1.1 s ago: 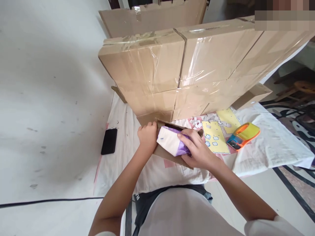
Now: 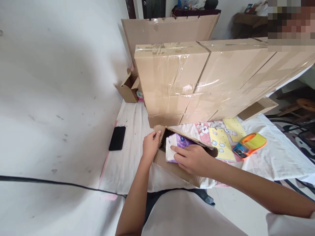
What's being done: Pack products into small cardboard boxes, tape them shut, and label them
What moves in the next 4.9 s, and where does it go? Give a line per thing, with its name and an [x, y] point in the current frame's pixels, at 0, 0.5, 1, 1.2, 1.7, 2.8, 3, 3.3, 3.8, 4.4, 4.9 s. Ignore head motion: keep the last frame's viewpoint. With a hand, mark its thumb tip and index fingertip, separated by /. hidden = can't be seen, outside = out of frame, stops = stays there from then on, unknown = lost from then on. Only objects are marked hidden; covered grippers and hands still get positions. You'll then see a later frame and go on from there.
small cardboard box: [183, 156] [186, 158] [188, 157] [188, 153] [184, 153] [167, 152] [166, 152] [165, 152] [174, 150] [174, 148] [177, 150]
purple tissue pack: [178, 147] [170, 147] [177, 151] [180, 148] [180, 149] [173, 147] [173, 148] [176, 152] [182, 146] stops
left hand: [161, 132]/[157, 141] [160, 136]/[158, 145] [160, 141]/[162, 142] [178, 149]/[179, 146] [186, 155]/[180, 145] [177, 155]/[170, 144] [176, 154]/[172, 145] [179, 159]/[173, 146] [180, 138]/[177, 132] [146, 152]/[145, 137] [161, 158]/[158, 142]
right hand: [180, 160]/[178, 160] [173, 153]/[166, 152] [210, 150]/[212, 137] [216, 142]/[210, 134] [210, 148]/[211, 137] unknown

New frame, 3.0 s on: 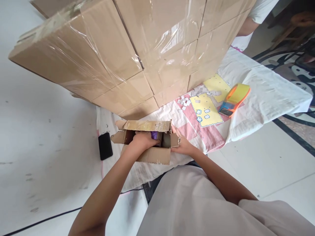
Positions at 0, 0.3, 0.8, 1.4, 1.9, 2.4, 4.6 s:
small cardboard box: [149, 142] [148, 143] [151, 139] [151, 138] [155, 137] [156, 132] [155, 132]
orange and blue tape dispenser with yellow tape: [234, 100] [234, 100] [234, 100] [234, 100] [234, 100] [234, 100] [236, 106]
left hand: [159, 140]/[155, 132] [164, 143]/[157, 132] [149, 127]/[147, 120] [123, 152]/[117, 139] [143, 151]/[135, 137] [142, 142]/[143, 136] [155, 145]/[153, 133]
right hand: [167, 152]/[170, 124] [167, 152]/[169, 124] [171, 151]/[173, 128] [168, 129]/[170, 118] [169, 121]/[169, 108] [178, 119]/[172, 117] [235, 90]/[238, 98]

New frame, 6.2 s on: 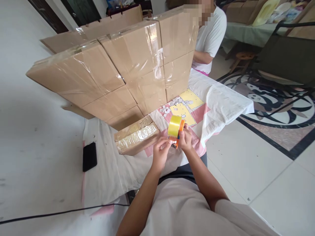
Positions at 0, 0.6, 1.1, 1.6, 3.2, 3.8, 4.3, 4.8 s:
orange and blue tape dispenser with yellow tape: [176, 130] [193, 119] [204, 112] stops
strip of clear tape: hidden hidden hidden [144, 162] hidden hidden [173, 136] [174, 136]
left hand: [172, 141]/[174, 143] [146, 162]/[148, 164] [146, 164]/[143, 158] [140, 168]/[140, 161] [139, 143]/[139, 135] [140, 141]/[138, 133] [163, 130]/[164, 130] [176, 117]/[177, 115]

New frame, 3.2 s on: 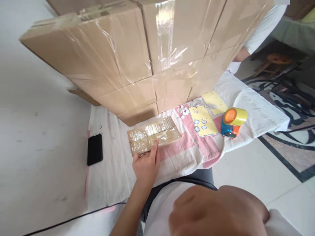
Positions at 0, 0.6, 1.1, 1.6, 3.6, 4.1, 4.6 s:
strip of clear tape: hidden hidden [199, 155] [189, 145] [167, 168] [165, 167] [167, 163]
left hand: [157, 150]/[157, 140] [158, 148]/[156, 138] [192, 143]/[192, 143] [197, 123]/[199, 121] [173, 169]/[175, 170] [168, 175]/[170, 175] [179, 167]/[178, 168]

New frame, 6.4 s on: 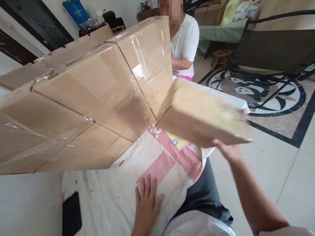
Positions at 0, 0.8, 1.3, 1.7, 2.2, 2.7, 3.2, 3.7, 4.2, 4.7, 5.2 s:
small cardboard box: [41, 158] [41, 158] [41, 158] [39, 149] [36, 148] [11, 183] outside [88, 227] [108, 212] [88, 217] outside
pink and teal wet wipes pack: hidden hidden [56, 154] [65, 146] [71, 143] [58, 173] [121, 194] [147, 190] [170, 178] outside [95, 230]
left hand: [153, 194]/[150, 179] [163, 199]/[157, 179] [65, 170]/[49, 170] [46, 157]/[45, 149] [54, 156]/[60, 149] [34, 187]/[44, 181] outside outside outside outside/[82, 230] [61, 222]/[63, 235]

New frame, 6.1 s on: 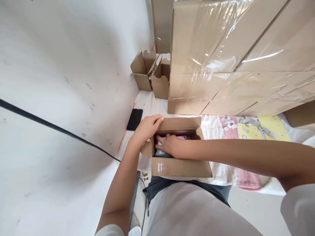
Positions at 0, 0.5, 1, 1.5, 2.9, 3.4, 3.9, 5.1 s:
orange and blue tape dispenser with yellow tape: [301, 160] [301, 160] [301, 160] [301, 160] [306, 161] [313, 167] outside [256, 163]
small cardboard box: [177, 148] [180, 147] [179, 145] [182, 148] [178, 141] [181, 140] [187, 137] [199, 142]
pink and teal wet wipes pack: [168, 146] [173, 142] [177, 144] [177, 144] hidden hidden hidden hidden
left hand: [162, 119]/[163, 125] [163, 117]/[165, 119] [151, 157]/[157, 139] [159, 146]/[148, 130] [168, 153]/[175, 143] [169, 150]/[175, 142] [176, 145]/[182, 139] [241, 177]/[230, 183]
right hand: [169, 148]/[156, 147] [176, 149]/[160, 144] [200, 143]/[194, 138] [202, 138]/[208, 123] [295, 151]/outside outside outside [282, 173]/[263, 164]

